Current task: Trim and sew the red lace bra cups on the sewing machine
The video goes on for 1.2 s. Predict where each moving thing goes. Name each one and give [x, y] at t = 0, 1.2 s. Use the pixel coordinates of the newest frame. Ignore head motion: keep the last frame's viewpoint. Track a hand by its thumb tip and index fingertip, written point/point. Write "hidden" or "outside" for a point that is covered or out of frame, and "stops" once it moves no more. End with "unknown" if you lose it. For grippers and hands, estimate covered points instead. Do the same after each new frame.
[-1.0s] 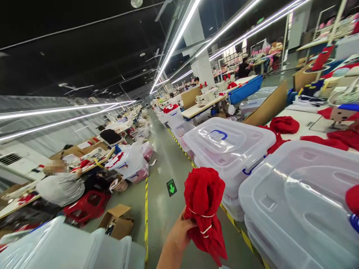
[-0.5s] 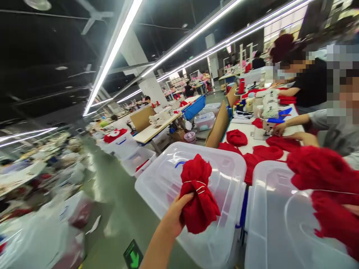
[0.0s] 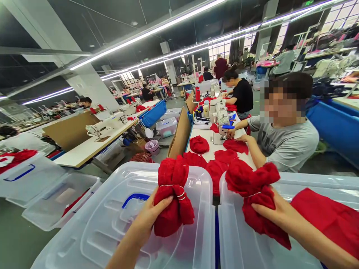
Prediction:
tied bundle of red lace pieces: [173, 195] [203, 203]
left hand: [174, 194]/[172, 183] [199, 207]/[200, 191]
right hand: [253, 197]/[252, 186] [210, 199]/[209, 180]

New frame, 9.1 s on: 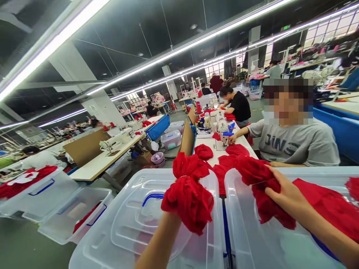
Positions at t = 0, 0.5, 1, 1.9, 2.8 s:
tied bundle of red lace pieces: hidden [212, 176] [216, 185] [230, 192] [220, 189]
tied bundle of red lace pieces: [264, 187] [268, 191] [256, 188] [260, 183] [259, 187]
right hand: [266, 187]/[260, 168] [208, 214]/[203, 188] [252, 188]/[256, 166] [252, 186]/[250, 167] [255, 198]/[249, 184]

